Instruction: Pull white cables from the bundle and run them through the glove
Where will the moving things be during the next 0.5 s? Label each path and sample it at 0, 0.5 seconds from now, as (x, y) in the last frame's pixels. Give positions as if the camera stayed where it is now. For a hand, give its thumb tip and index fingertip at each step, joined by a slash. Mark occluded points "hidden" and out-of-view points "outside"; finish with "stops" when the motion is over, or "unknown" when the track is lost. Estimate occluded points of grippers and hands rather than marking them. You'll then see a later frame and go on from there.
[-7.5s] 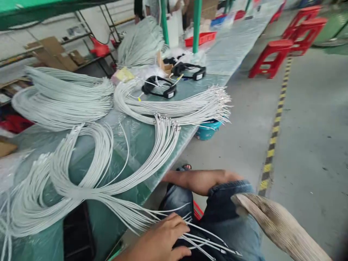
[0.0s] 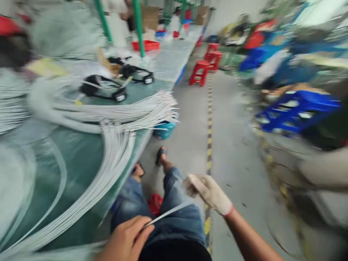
white cable: (162, 216) (137, 238)
left hand: (152, 227)/(154, 213) (120, 238)/(125, 235)
right hand: (186, 180)/(185, 194) (148, 206)/(155, 213)

